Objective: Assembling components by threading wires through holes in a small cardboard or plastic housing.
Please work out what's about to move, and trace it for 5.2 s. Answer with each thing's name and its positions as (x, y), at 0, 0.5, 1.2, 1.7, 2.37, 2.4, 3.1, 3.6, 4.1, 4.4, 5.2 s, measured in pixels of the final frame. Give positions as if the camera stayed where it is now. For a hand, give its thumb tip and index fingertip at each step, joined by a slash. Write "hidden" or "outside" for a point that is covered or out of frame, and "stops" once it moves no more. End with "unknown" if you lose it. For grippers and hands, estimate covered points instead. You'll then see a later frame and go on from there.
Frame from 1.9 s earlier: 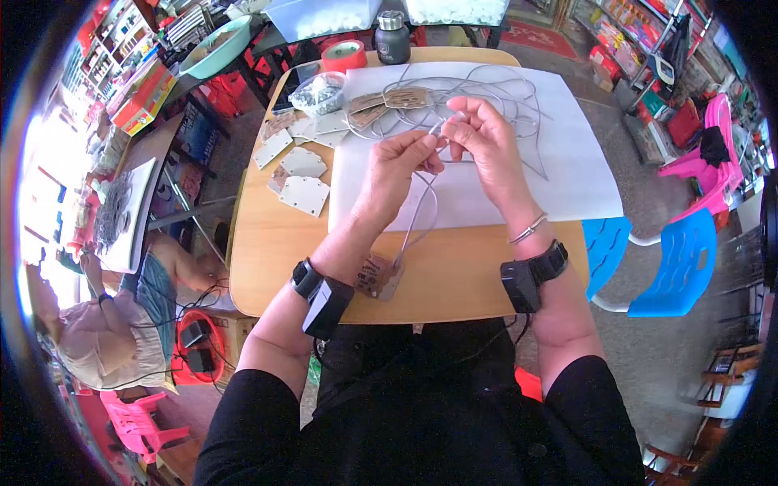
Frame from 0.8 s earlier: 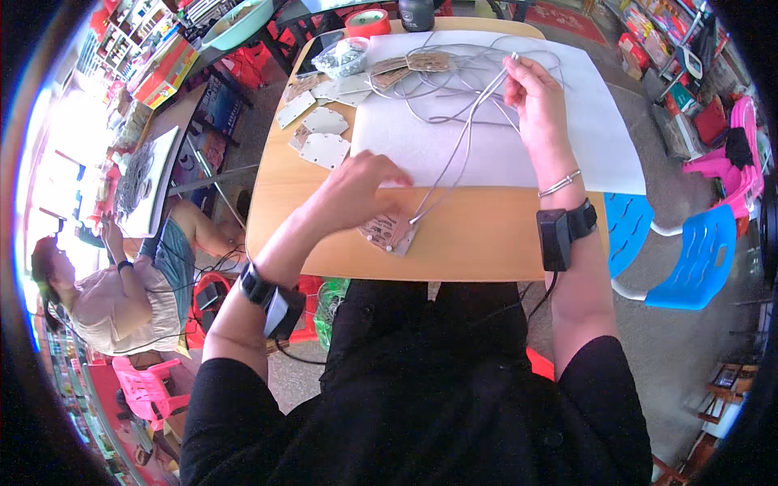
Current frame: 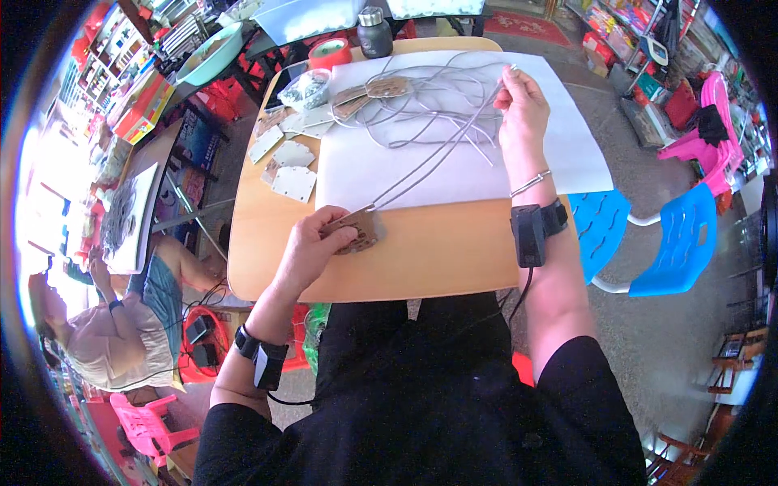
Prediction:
small brown printed housing plate: (357, 230) (359, 196) (357, 193) (372, 177) (383, 170) (383, 170) (382, 165) (368, 170) (365, 164) (368, 170) (391, 176)
grey wire: (435, 156) (430, 130) (429, 134) (445, 127) (438, 188) (437, 190) (439, 192) (423, 190) (390, 203) (344, 237) (390, 235)
left hand: (353, 232)/(352, 220) (351, 189)/(356, 187) (346, 179)/(357, 185) (367, 163)/(377, 171) (386, 156)/(391, 167) (386, 156)/(391, 166) (391, 170)/(392, 168) (371, 164)/(390, 160) (363, 159)/(382, 150) (371, 165)/(388, 159) (398, 189)/(402, 179)
right hand: (511, 69)/(507, 73) (517, 67)/(512, 72) (513, 100)/(526, 107) (506, 105)/(512, 114) (413, 146)/(416, 148) (414, 147)/(415, 148) (411, 152)/(411, 161) (397, 147)/(408, 152) (419, 142)/(408, 140) (325, 96)/(322, 87) (406, 157)/(406, 158)

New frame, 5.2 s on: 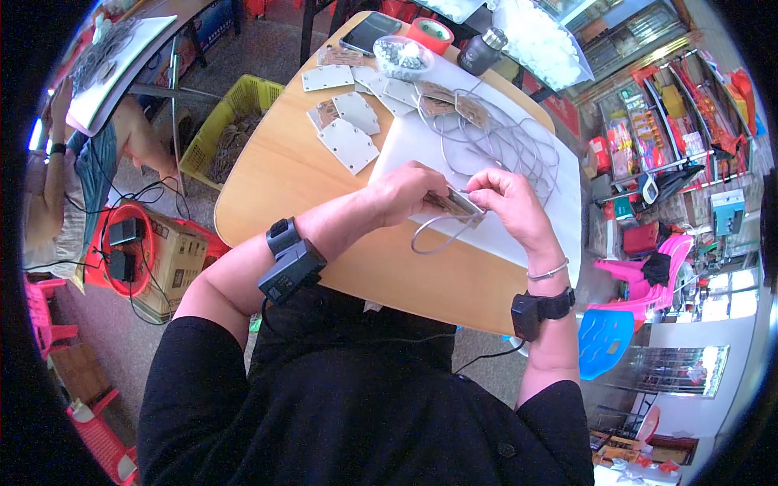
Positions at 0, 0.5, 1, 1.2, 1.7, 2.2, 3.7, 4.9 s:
grey wire: (419, 249) (425, 260) (417, 260) (414, 263) (422, 270) (427, 278) (436, 290) (439, 269)
left hand: (437, 208)/(446, 202) (446, 192)/(452, 202) (446, 195)/(448, 201) (445, 198)/(448, 205) (447, 195)/(451, 197) (441, 199)/(442, 197) (454, 197)/(455, 202) (453, 199)/(456, 200)
right hand: (474, 195)/(470, 193) (469, 197)/(463, 198) (462, 205)/(457, 202) (460, 204)/(457, 199) (462, 203)/(459, 198) (461, 201)/(459, 198) (470, 202)/(466, 199) (470, 200)/(468, 198)

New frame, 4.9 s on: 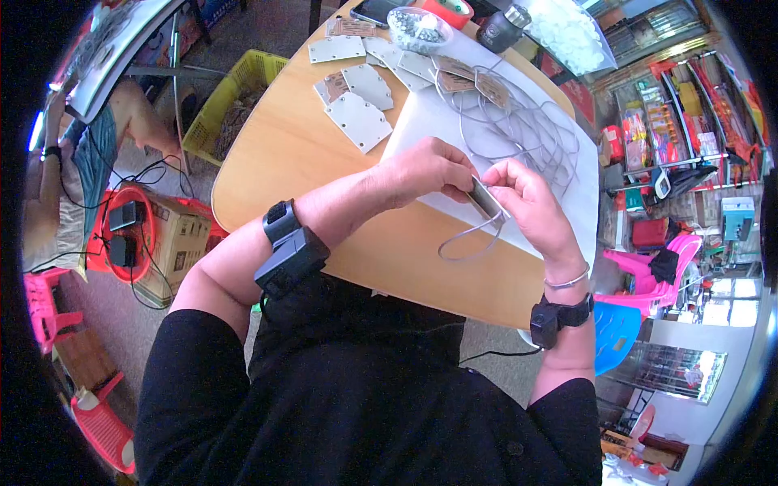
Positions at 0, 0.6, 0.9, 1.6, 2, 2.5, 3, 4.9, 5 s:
small brown printed housing plate: (483, 200) (485, 208) (486, 207) (487, 206) (486, 207) (489, 202) (492, 201) (468, 205) (468, 207)
grey wire: (452, 259) (460, 284) (461, 275) (463, 266) (469, 284) (465, 268) (476, 267) (459, 259) (455, 259)

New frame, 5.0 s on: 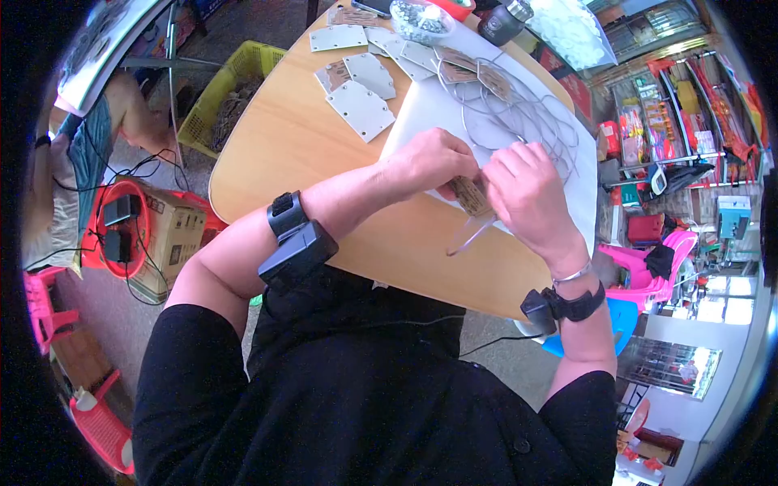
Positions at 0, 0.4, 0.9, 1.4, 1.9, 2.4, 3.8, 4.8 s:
small brown printed housing plate: (470, 197) (476, 178) (483, 183) (466, 178) (465, 182) (475, 210) (476, 203) (483, 171)
grey wire: (458, 249) (476, 215) (496, 206) (457, 160) (484, 145) (525, 160) (561, 202) (493, 148)
left hand: (473, 170)/(474, 176) (472, 154)/(468, 161) (480, 151)/(483, 161) (482, 159)/(475, 170) (478, 156)/(475, 168) (481, 185)/(473, 195) (472, 184)/(465, 190) (477, 158)/(482, 169)
right hand: (493, 181)/(496, 179) (533, 170)/(522, 171) (506, 212)/(503, 200) (478, 180)/(481, 159) (480, 147)/(483, 138) (595, 112)/(587, 110) (636, 212)/(620, 200) (490, 177)/(494, 179)

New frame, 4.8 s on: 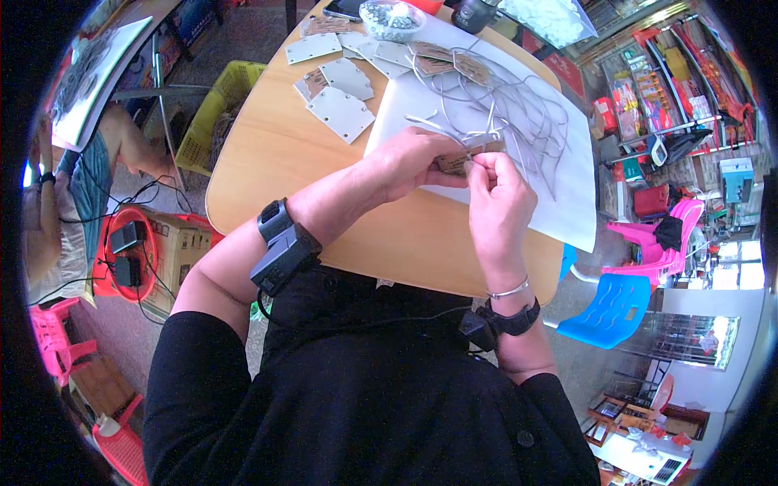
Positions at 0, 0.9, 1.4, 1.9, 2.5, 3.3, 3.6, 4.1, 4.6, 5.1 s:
small brown printed housing plate: (468, 158) (470, 142) (463, 146) (469, 149) (465, 162) (473, 165) (460, 166) (472, 177) (461, 173) (475, 169)
grey wire: (474, 134) (471, 130) (470, 141) (485, 138) (472, 142) (444, 171) (436, 180) (448, 167) (443, 146) (462, 149)
left hand: (459, 145)/(467, 156) (456, 149)/(464, 151) (457, 161)/(457, 149) (451, 157)/(454, 150) (446, 152)/(451, 152) (456, 159)/(456, 151) (450, 157)/(457, 145) (468, 162)/(464, 169) (436, 144)/(437, 143) (440, 127)/(432, 123)
right hand: (474, 163)/(479, 164) (470, 156)/(474, 151) (475, 162)/(474, 154) (470, 161)/(475, 157) (413, 272)/(409, 265) (497, 170)/(499, 162) (481, 165)/(480, 157) (485, 180)/(488, 173) (473, 172)/(473, 173) (488, 172)/(494, 169)

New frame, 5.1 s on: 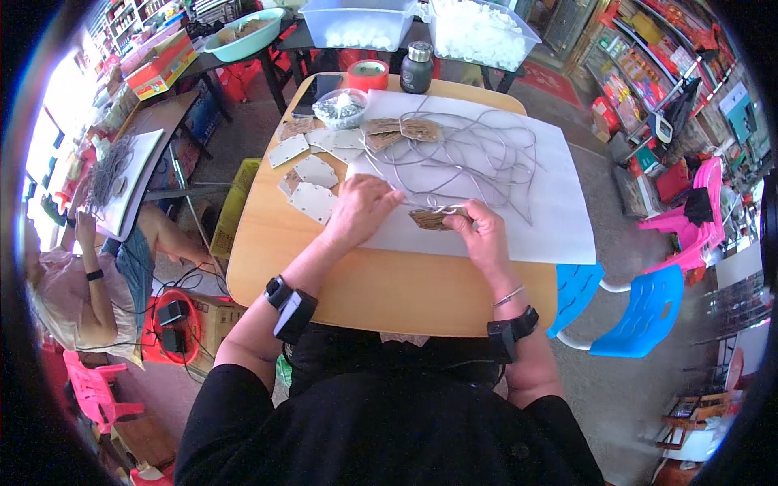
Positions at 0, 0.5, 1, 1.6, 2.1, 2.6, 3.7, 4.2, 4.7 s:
small brown printed housing plate: (435, 219) (424, 222) (427, 217) (418, 223) (421, 219) (400, 281) (405, 264) (429, 226) (436, 227)
grey wire: (419, 204) (383, 207) (380, 181) (388, 181) (377, 181) (411, 213) (462, 205) (417, 193) (418, 196)
left hand: (394, 191)/(391, 189) (363, 160)/(369, 173) (390, 191)/(404, 190) (398, 187)/(411, 197) (408, 191)/(423, 206) (439, 253)/(429, 261) (427, 228)/(421, 243) (411, 197)/(430, 201) (414, 209)/(433, 212)
right hand: (447, 218)/(453, 214) (432, 228)/(452, 229) (437, 222)/(445, 219) (424, 235)/(444, 238) (434, 224)/(443, 220) (437, 222)/(423, 229) (511, 184)/(500, 190) (449, 218)/(455, 211) (456, 216)/(460, 211)

